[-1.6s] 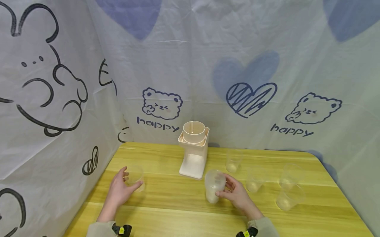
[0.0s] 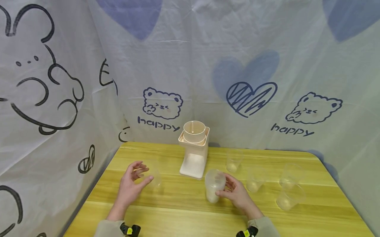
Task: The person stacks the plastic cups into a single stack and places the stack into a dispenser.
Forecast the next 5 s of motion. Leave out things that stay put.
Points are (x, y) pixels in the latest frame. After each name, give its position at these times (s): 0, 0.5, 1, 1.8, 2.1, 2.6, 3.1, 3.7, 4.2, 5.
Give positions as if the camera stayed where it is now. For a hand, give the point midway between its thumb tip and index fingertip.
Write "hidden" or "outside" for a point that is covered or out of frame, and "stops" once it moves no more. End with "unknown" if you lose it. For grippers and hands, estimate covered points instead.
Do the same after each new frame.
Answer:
clear plastic cup: (151, 176) (161, 174) (174, 170) (193, 166) (199, 165) (209, 164) (213, 169) (216, 174) (216, 176) (215, 180)
left hand: (149, 166) (162, 166) (174, 163) (191, 159) (195, 158) (204, 157) (209, 162) (211, 166) (211, 169) (210, 173)

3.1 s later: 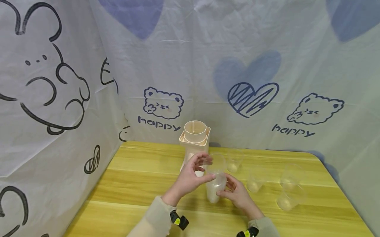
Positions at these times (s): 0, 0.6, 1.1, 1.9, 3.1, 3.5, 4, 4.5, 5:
clear plastic cup: (214, 169) (217, 175) (217, 177) (216, 180) (213, 181) (212, 181) (212, 181) hidden hidden
left hand: (210, 162) (212, 167) (212, 169) (211, 174) (209, 177) stops
right hand: (215, 178) (216, 178) (215, 178) (215, 178) (216, 179) (216, 180) (217, 180) (230, 170) (240, 168)

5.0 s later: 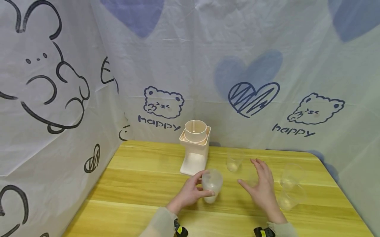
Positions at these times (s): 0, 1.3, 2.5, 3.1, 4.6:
clear plastic cup: hidden (256, 181) (250, 180) (239, 169) (217, 171)
right hand: (241, 168) (255, 167) (249, 165) (242, 160) (219, 166)

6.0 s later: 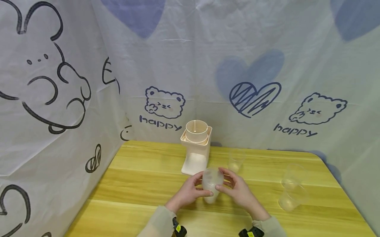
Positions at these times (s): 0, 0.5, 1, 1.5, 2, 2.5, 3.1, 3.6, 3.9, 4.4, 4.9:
right hand: (215, 173) (214, 174) (216, 173) (229, 163) (235, 156) (237, 153) (236, 152) (235, 153) stops

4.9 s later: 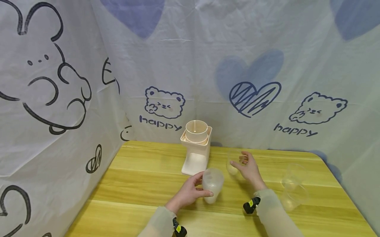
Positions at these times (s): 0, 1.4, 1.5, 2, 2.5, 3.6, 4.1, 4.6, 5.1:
clear plastic cup: (235, 163) (228, 156) (227, 155) (223, 159) (217, 166) (215, 176) (214, 178) stops
right hand: (233, 154) (230, 148) (230, 148) (226, 151) (219, 157) (214, 168) (214, 171) stops

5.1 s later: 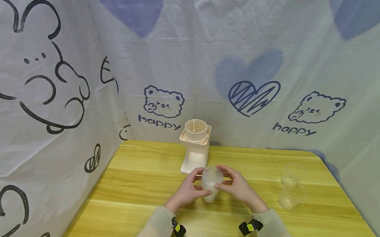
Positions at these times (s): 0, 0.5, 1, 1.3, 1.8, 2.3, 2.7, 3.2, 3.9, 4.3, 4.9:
clear plastic cup: (291, 197) (291, 197) (291, 197) (291, 197) (291, 197) (291, 197) (291, 197) (291, 197) (291, 198) (290, 197) (283, 195)
right hand: (212, 172) (212, 172) (212, 172) (212, 172) (218, 170) (237, 167) (257, 166) (282, 171) (289, 180) (285, 182) (282, 181)

